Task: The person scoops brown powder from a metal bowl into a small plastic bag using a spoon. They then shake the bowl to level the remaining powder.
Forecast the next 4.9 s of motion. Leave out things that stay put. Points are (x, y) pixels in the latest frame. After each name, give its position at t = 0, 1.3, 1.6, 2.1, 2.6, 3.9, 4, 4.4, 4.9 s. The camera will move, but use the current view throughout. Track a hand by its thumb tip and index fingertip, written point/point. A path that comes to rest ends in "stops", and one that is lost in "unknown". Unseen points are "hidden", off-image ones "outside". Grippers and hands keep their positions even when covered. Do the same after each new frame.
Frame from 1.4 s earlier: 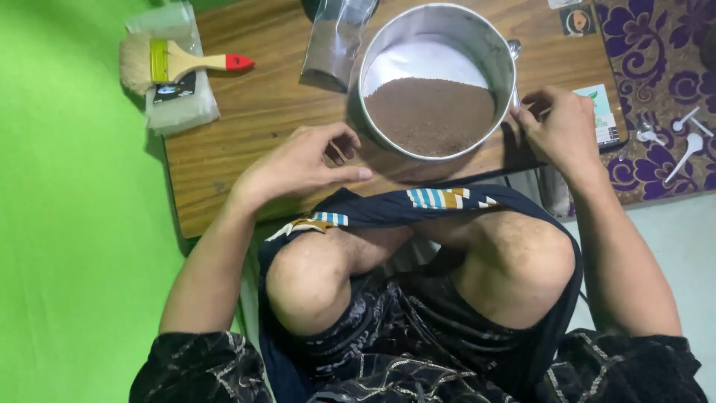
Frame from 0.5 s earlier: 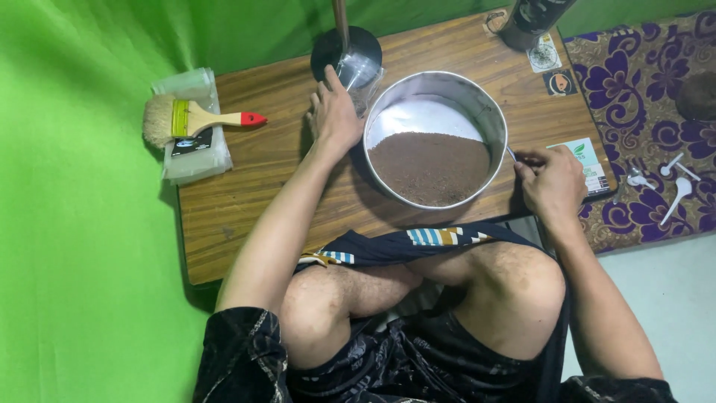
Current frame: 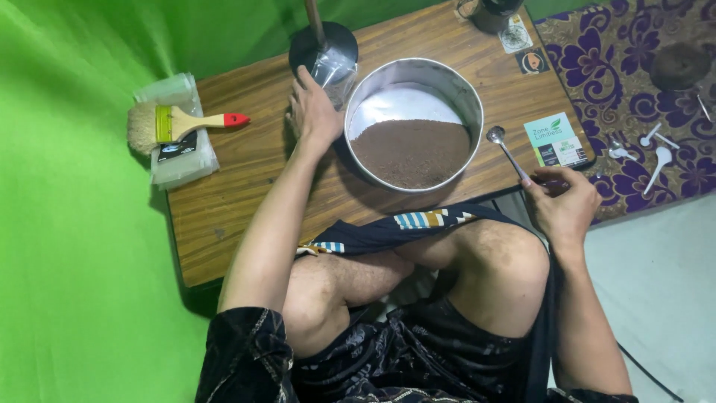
round metal bowl of brown powder: (414, 124) (414, 124) (414, 124) (414, 124) (414, 124) (422, 111) (415, 105) (385, 98) (379, 120)
small clear plastic bag of powder: (333, 76) (310, 103) (311, 103) (308, 76) (319, 80) (332, 70) (332, 70) hidden hidden
long metal spoon: (511, 158) (445, 94) (452, 95) (489, 106) (502, 112) (528, 117) stops
left hand: (359, 106)/(299, 67) (339, 124)/(322, 81) (340, 134)/(329, 89) (338, 96)/(293, 77) (345, 101)/(292, 67) (344, 96)/(324, 83) (312, 97)/(316, 84) (309, 96)/(304, 85) (318, 90)/(324, 106)
right hand: (526, 185)/(541, 172) (452, 77)/(449, 72) (461, 69)/(461, 83) (482, 77)/(484, 94) (534, 62)/(512, 72) (475, 124)/(479, 103) (467, 126)/(477, 97) (429, 143)/(431, 122) (443, 72)/(438, 85)

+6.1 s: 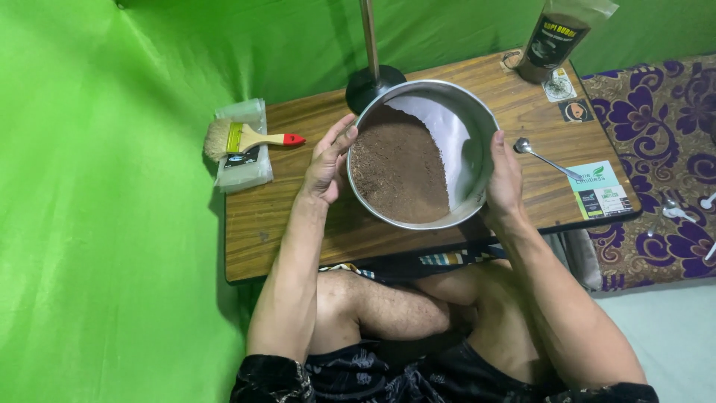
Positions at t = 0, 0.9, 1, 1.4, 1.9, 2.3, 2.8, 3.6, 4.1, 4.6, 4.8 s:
round metal bowl of brown powder: (423, 154) (427, 156) (430, 156) (432, 153) (436, 152) (433, 152) (437, 148) (439, 147) (438, 145) stops
left hand: (357, 129)/(351, 117) (361, 128)/(364, 119) (362, 132)/(363, 122) (355, 122)/(349, 108) (311, 112)/(364, 120) (306, 111)/(355, 119) (291, 113)/(353, 110) (310, 118)/(374, 134) (343, 113)/(370, 137) (322, 124)/(367, 139) (322, 109)/(383, 130)
right hand: (505, 136)/(485, 136) (493, 139)/(483, 169) (497, 136)/(487, 167) (498, 132)/(486, 161) (503, 131)/(489, 160) (501, 132)/(489, 163) (508, 127)/(489, 154) (509, 124)/(490, 149) (506, 131)/(494, 157) (510, 131)/(496, 149) (510, 128)/(495, 145)

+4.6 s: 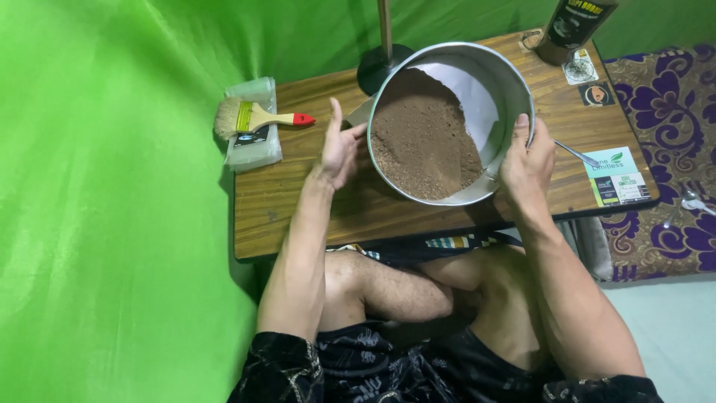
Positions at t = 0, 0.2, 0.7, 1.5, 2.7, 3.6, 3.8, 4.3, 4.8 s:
round metal bowl of brown powder: (451, 123) (450, 122) (448, 125) (446, 119) (443, 119) (436, 112) (433, 106) (417, 97) (421, 92)
left hand: (329, 103)/(375, 120) (330, 86)/(392, 111) (343, 103)/(389, 128) (332, 94)/(389, 126) (332, 95)/(374, 112) (355, 100)/(356, 131) (342, 113)/(351, 107) (340, 114)/(349, 138) (334, 114)/(346, 123)
right hand: (525, 113)/(509, 133) (526, 110)/(508, 129) (521, 113)/(505, 129) (518, 110)/(507, 128) (516, 109)/(504, 127) (569, 95)/(519, 95) (587, 105)/(517, 84) (539, 101)/(465, 122) (522, 110)/(459, 140)

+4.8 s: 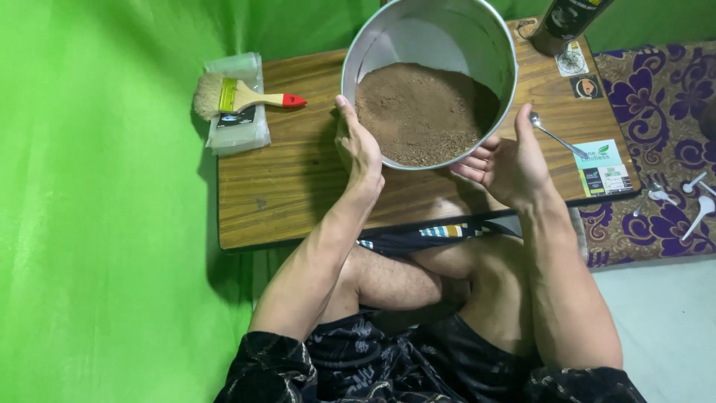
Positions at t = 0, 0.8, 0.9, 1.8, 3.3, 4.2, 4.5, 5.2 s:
round metal bowl of brown powder: (430, 81) (429, 81) (425, 81) (427, 82) (430, 85) (443, 92) (442, 96) (457, 108)
left hand: (340, 98)/(346, 109) (340, 102)/(344, 104) (337, 100)/(340, 103) (343, 100)/(343, 105) (344, 106)/(343, 107) (350, 101)/(354, 100) (352, 105)/(352, 98) (363, 104)/(368, 92)
right hand: (532, 107)/(462, 133) (531, 108)/(457, 137) (532, 103)/(460, 129) (559, 101)/(491, 109) (550, 98)/(478, 111) (580, 96)/(496, 86) (554, 104)/(485, 93) (579, 95)/(505, 68)

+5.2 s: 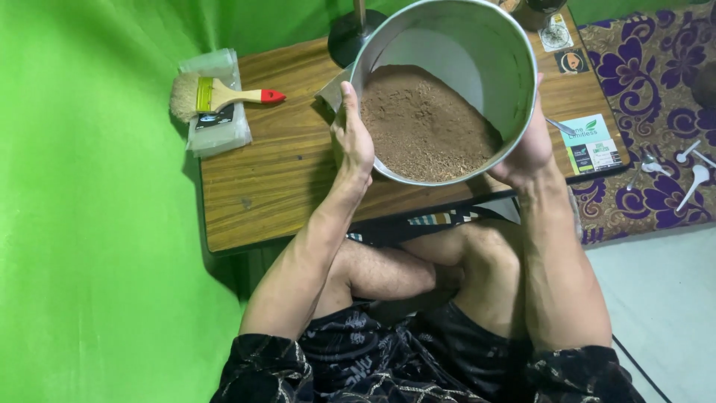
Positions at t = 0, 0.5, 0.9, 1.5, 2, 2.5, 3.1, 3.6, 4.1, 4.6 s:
round metal bowl of brown powder: (443, 92) (449, 102) (450, 102) (439, 98) (425, 109) (414, 105) (405, 69) (408, 68) (410, 75) (437, 121)
long metal spoon: (560, 128) (560, 128) (560, 128) (560, 128) (560, 128) (560, 128) (560, 128) (560, 128) (560, 128) (540, 98)
left hand: (345, 92)/(351, 79) (354, 92)/(357, 81) (355, 86)/(361, 94) (349, 88)/(341, 99) (341, 97)/(339, 91) (327, 95)/(327, 103) (319, 84)/(320, 89) (323, 89)/(327, 96) (327, 86)/(331, 97) (372, 95)/(369, 112)
right hand: (568, 72)/(491, 47) (542, 75)/(498, 58) (535, 75)/(482, 66) (530, 74)/(483, 56) (500, 92)/(471, 95) (532, 87)/(463, 91) (524, 79)/(464, 101) (521, 79)/(452, 102) (516, 88)/(473, 113) (544, 124)/(552, 115)

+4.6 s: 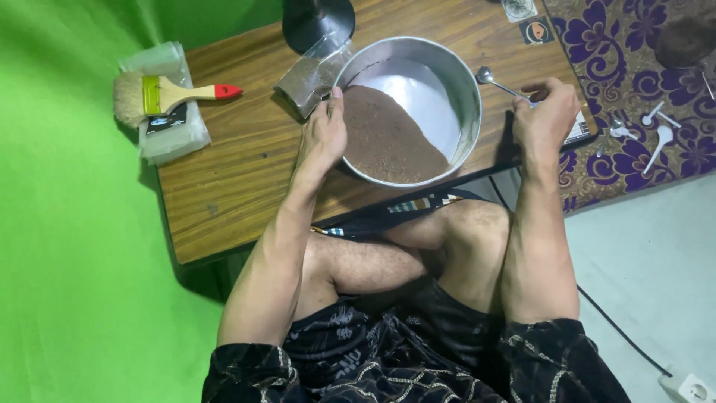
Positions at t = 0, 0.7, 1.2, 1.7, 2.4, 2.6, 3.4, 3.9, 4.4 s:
round metal bowl of brown powder: (407, 112) (426, 139) stops
small clear plastic bag of powder: (314, 77) (314, 77) (314, 77) (314, 77) (314, 77) (334, 76) (334, 100) (327, 90) (339, 136)
long metal spoon: (507, 90) (517, 94) (574, 76) (599, 68) (563, 93) (540, 120) (558, 105) (509, 100) (446, 119)
left hand: (336, 89)/(338, 105) (384, 139)/(362, 171) (399, 287)/(397, 247) (419, 308)/(426, 270) (362, 139)/(345, 171) (343, 110)/(313, 77) (340, 137)/(306, 91) (340, 137)/(336, 87) (357, 168)/(354, 107)
right hand: (518, 103)/(525, 94) (515, 112)/(524, 114) (547, 97)/(558, 86) (549, 89)/(548, 76) (525, 70)/(533, 66) (502, 75)/(506, 73) (466, 90)/(449, 90) (492, 87)/(483, 88) (429, 112)/(427, 123)

